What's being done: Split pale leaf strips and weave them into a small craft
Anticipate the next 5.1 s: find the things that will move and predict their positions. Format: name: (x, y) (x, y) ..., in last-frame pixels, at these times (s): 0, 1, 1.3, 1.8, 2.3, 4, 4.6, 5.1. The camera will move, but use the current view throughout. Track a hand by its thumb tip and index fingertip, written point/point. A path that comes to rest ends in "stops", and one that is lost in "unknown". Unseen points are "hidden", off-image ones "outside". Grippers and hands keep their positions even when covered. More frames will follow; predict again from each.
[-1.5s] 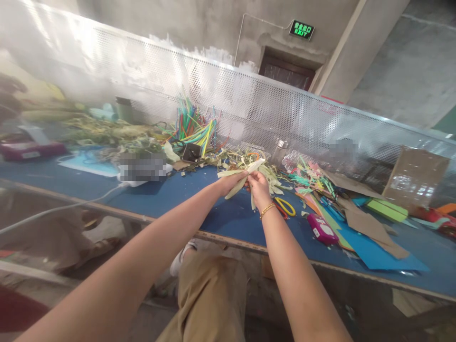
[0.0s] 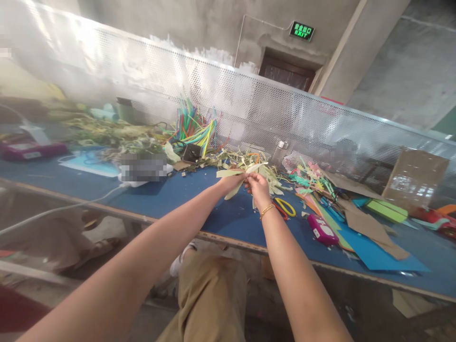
left hand: (250, 174)/(248, 179) (250, 178)/(247, 174) (246, 172)/(243, 174) (243, 170)/(240, 173) (240, 170)/(239, 173) (247, 177)/(247, 174) stops

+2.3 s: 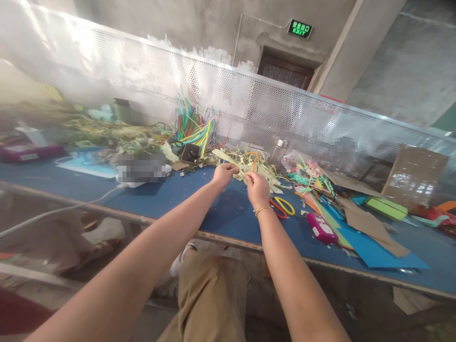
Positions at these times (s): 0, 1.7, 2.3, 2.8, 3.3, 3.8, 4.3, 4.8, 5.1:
left hand: (239, 169)/(237, 172) (245, 176)/(245, 174) (245, 178)/(245, 175) (244, 177)/(246, 174) (250, 177)/(250, 178) (246, 174)/(245, 177) (247, 173)/(246, 173) stops

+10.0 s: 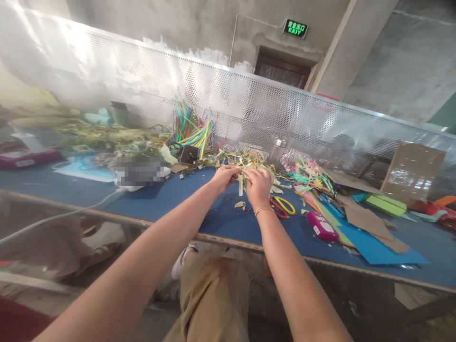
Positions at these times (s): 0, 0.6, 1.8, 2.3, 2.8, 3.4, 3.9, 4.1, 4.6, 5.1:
left hand: (242, 172)/(238, 171) (246, 173)/(240, 173) (248, 173)/(247, 173) (251, 179)/(251, 175) (251, 174)/(248, 174) (246, 170)/(244, 171) (248, 172)/(248, 172) (247, 171)/(248, 172) (244, 170)/(241, 171) (246, 172)/(240, 175)
right hand: (248, 178)/(243, 171) (247, 174)/(246, 173) (253, 171)/(252, 175) (254, 171)/(252, 173) (251, 171)/(250, 172) (252, 172)/(255, 168) (250, 172)/(256, 167) (251, 172)/(254, 171) (245, 174)/(246, 177) (258, 170)/(252, 172)

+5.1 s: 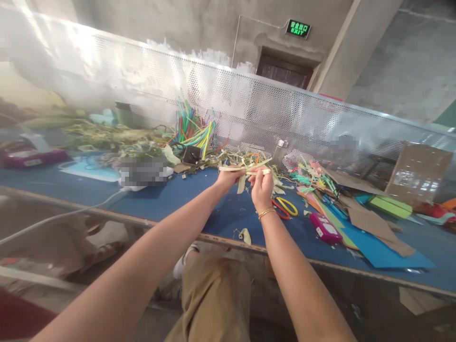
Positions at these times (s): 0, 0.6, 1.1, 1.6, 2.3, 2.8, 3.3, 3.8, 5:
right hand: (260, 171)/(254, 173) (248, 172)/(248, 169) (248, 175)/(248, 181) (250, 180)/(250, 183) (251, 176)/(248, 179) stops

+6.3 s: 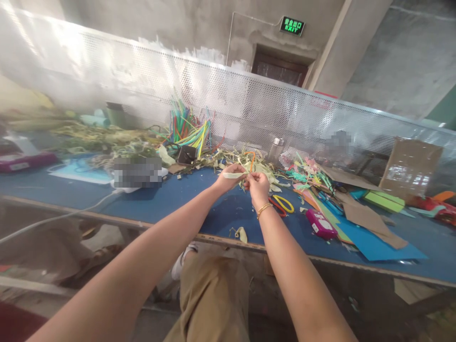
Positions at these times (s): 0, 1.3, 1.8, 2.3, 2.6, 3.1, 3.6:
pale leaf strip craft: (247, 176) (251, 184) (245, 169) (241, 169) (242, 171) (244, 174) (245, 175)
left hand: (248, 176)/(244, 173) (250, 186)/(249, 187) (248, 175)/(246, 173) (243, 170)/(240, 171) (246, 174)/(242, 170) (246, 173)/(246, 173) (242, 171)/(239, 172)
right hand: (248, 174)/(250, 175) (274, 174)/(270, 177) (248, 172)/(244, 180) (248, 176)/(247, 180) (248, 175)/(247, 179) (245, 174)/(246, 172) (246, 175)/(248, 174)

